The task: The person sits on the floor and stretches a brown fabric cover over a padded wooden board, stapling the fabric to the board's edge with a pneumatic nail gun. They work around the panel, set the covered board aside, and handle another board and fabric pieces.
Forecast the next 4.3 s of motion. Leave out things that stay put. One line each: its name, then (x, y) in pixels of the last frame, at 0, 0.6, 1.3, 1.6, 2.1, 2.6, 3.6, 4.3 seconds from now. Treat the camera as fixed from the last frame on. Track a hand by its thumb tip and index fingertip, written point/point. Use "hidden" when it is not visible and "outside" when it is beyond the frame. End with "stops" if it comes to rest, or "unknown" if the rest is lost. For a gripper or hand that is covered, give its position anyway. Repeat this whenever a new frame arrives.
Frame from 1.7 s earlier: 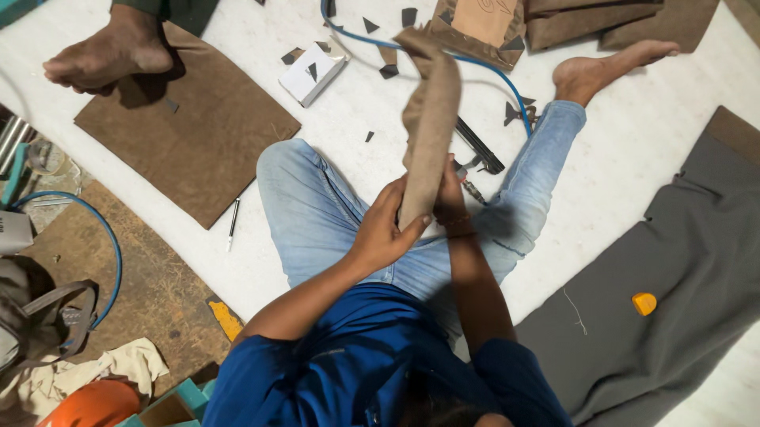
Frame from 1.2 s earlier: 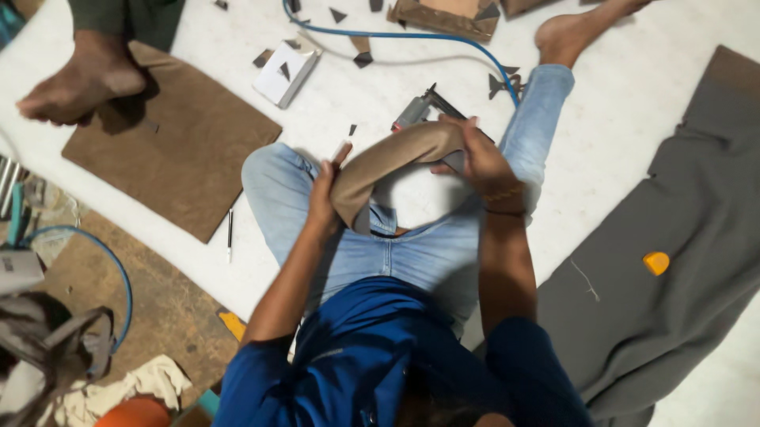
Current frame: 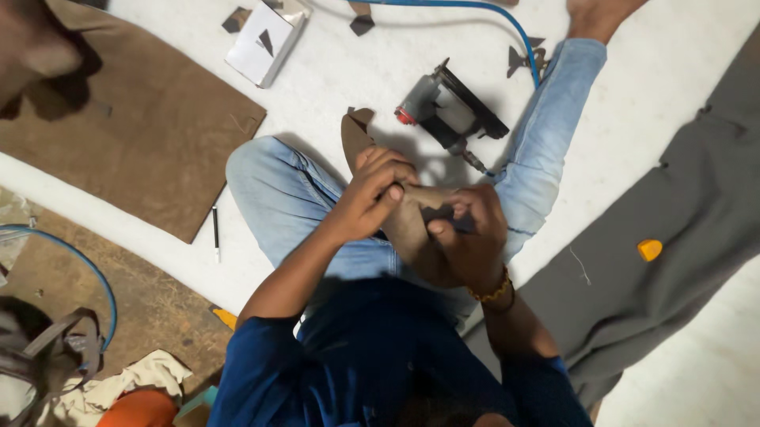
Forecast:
brown fabric-covered board: (398, 202) (398, 207) (399, 209) (399, 198) (369, 173) (325, 111) (324, 99) (335, 114)
left hand: (402, 194)/(411, 183) (440, 244)/(437, 214) (411, 221)/(412, 213) (415, 185)/(407, 157) (371, 160)/(382, 85) (326, 106)/(376, 44) (312, 111)/(350, 48) (376, 63)/(383, 62)
right hand: (430, 224)/(456, 213) (463, 214)/(463, 213) (430, 182)/(423, 202) (426, 147)/(406, 159) (422, 89)/(395, 96) (380, 75)/(356, 68) (363, 88)/(351, 98) (364, 100)/(354, 113)

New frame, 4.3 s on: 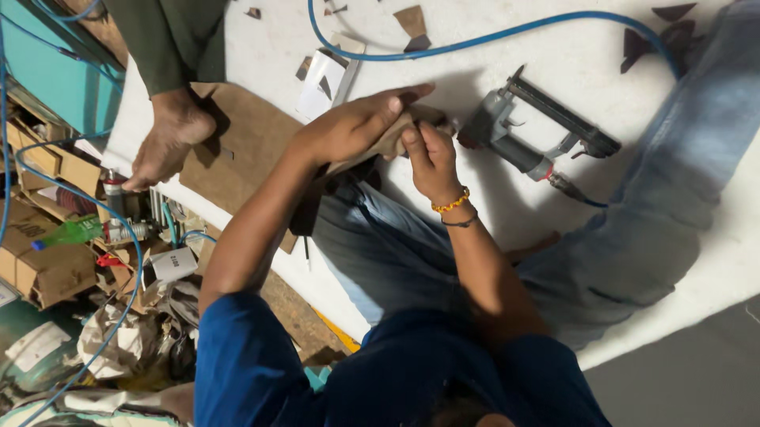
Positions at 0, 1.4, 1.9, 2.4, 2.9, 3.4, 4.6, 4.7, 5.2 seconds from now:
brown fabric-covered board: (370, 152) (364, 137) (345, 148) (342, 148) (346, 142) (364, 114) (425, 161) (425, 162) (434, 166)
gray and red pneumatic nail gun: (531, 128) (509, 120) (444, 163) (434, 169) (443, 156) (477, 156) (494, 170) stops
left hand: (395, 103)/(421, 88) (414, 94)/(394, 75) (402, 105)/(391, 79) (395, 107)/(387, 83) (401, 99)/(384, 78) (358, 125)/(361, 43) (427, 154)/(415, 79) (429, 155)/(416, 78) (451, 166)/(437, 79)
right hand: (406, 130)/(402, 140) (502, 150)/(521, 128) (428, 188)/(441, 170) (413, 192)/(423, 173) (425, 181)/(439, 162) (465, 177)/(460, 170) (471, 61)/(467, 71) (483, 67)/(477, 75) (489, 74)/(459, 89)

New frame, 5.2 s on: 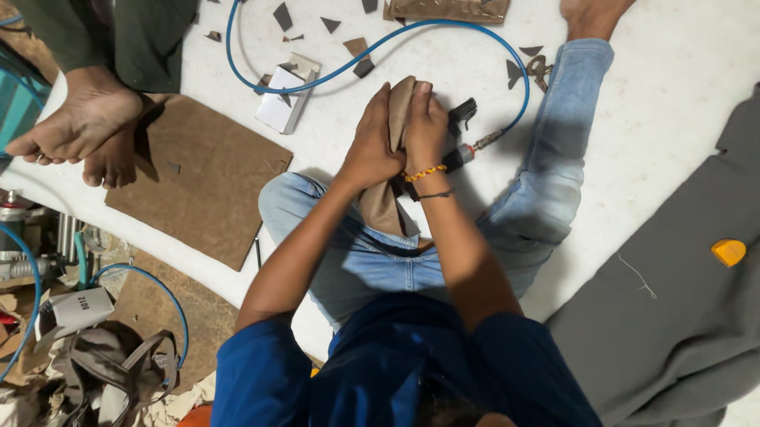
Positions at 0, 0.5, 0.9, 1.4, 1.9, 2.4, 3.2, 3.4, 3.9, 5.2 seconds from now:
brown fabric-covered board: (389, 154) (387, 155) (376, 161) (365, 163) (363, 144) (367, 138) (359, 142) (359, 142) (362, 139) (361, 136)
gray and red pneumatic nail gun: (451, 140) (451, 140) (451, 140) (451, 140) (451, 140) (432, 152) (416, 111) (411, 109) (428, 109) (428, 138)
left hand: (404, 152)/(389, 81) (378, 91)/(392, 72) (406, 115)/(399, 68) (379, 102)/(378, 65) (352, 137)/(358, 86) (348, 128)/(358, 81) (342, 132)/(350, 90) (342, 132)/(347, 105) (346, 127)/(356, 87) (364, 169)/(332, 111)
right hand: (427, 77)/(404, 93) (421, 80)/(401, 92) (418, 84)/(399, 90) (400, 92)/(385, 99) (372, 92)/(356, 98) (430, 172)/(428, 170) (415, 137)/(417, 120) (413, 131)/(420, 123) (432, 137)/(433, 111) (422, 160)/(423, 148)

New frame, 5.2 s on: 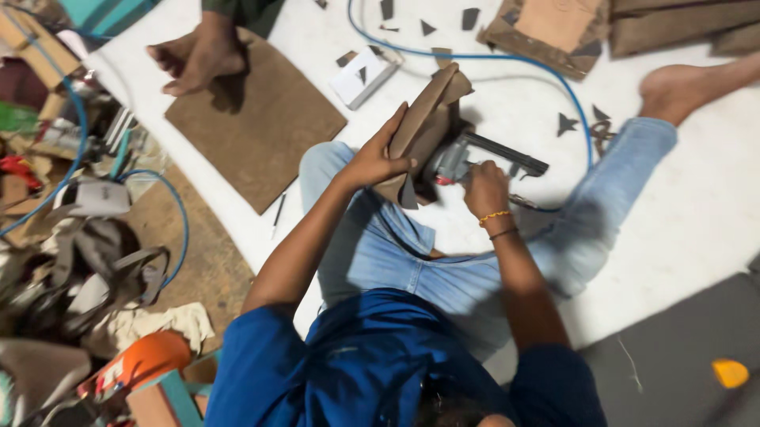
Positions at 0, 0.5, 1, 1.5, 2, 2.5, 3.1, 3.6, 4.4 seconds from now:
brown fabric-covered board: (422, 133) (453, 152) (439, 160) (430, 155) (410, 135) (409, 133) (410, 134) (415, 131) (450, 141)
gray and red pneumatic nail gun: (479, 160) (497, 166) (497, 166) (497, 166) (497, 166) (487, 165) (440, 138) (494, 126) (497, 160)
left hand: (413, 164)/(404, 102) (444, 194)/(439, 122) (446, 106)/(460, 93) (451, 133)/(455, 87) (376, 149)/(404, 102) (380, 145)/(402, 92) (383, 148)/(412, 104) (402, 157)/(415, 108) (418, 203)/(416, 146)
right hand: (465, 179)/(470, 168) (488, 120)/(466, 116) (476, 131)/(457, 126) (456, 127)/(443, 115) (448, 118)/(454, 134) (468, 184)/(471, 174) (443, 165)/(448, 154) (482, 153)/(496, 135) (465, 229)/(454, 246)

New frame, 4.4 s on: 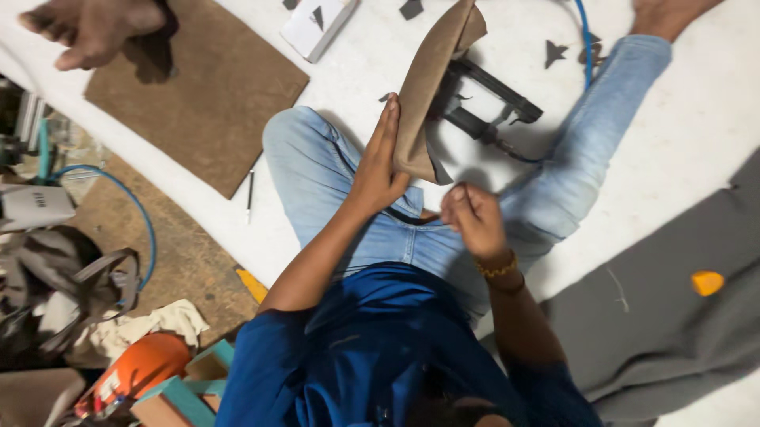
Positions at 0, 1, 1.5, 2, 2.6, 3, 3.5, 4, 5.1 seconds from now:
brown fabric-covered board: (430, 89) (407, 55) (395, 52) (406, 51) (420, 62) (417, 68) (418, 71) (394, 71) (414, 94)
gray and red pneumatic nail gun: (481, 102) (481, 102) (481, 102) (475, 95) (494, 115) (437, 140) (431, 145) (480, 82) (476, 108)
left hand: (401, 164)/(392, 100) (369, 135)/(362, 54) (353, 114)/(336, 67) (376, 93)/(358, 59) (399, 92)/(376, 57) (393, 99)/(372, 62) (402, 100)/(372, 63) (364, 101)/(338, 70) (414, 181)/(375, 102)
right hand: (455, 187)/(444, 205) (383, 135)/(381, 116) (372, 131)/(374, 131) (448, 118)/(465, 110) (479, 141)/(482, 134) (433, 164)/(437, 154) (433, 166)/(431, 145) (485, 127)/(487, 106) (431, 118)/(409, 115)

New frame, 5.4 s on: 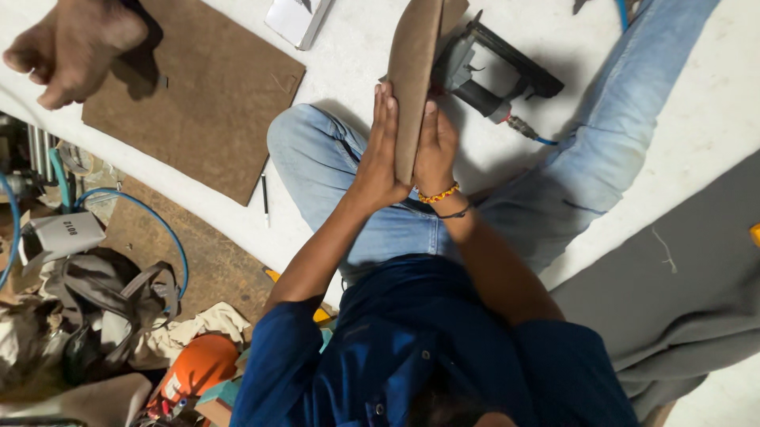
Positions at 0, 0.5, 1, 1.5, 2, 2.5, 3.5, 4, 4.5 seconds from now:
brown fabric-covered board: (414, 77) (410, 72) (413, 75) (381, 47) (374, 54) (380, 50) (371, 50) (376, 60) (377, 60)
gray and red pneumatic nail gun: (489, 74) (489, 74) (489, 74) (489, 74) (489, 74) (485, 64) (417, 104) (416, 143) (426, 147)
left hand: (413, 158)/(388, 98) (411, 175)/(394, 99) (409, 170)/(429, 109) (368, 117)/(353, 89) (350, 128)/(355, 88) (346, 129)/(358, 88) (340, 131)/(350, 101) (342, 132)/(300, 96) (354, 124)/(298, 95)
right hand: (433, 107)/(410, 104) (427, 105)/(403, 106) (424, 115)/(405, 113) (374, 86)/(366, 102) (357, 87)/(355, 103) (455, 105)/(467, 83) (419, 133)/(428, 120) (417, 170)/(416, 152) (430, 174)/(425, 146)

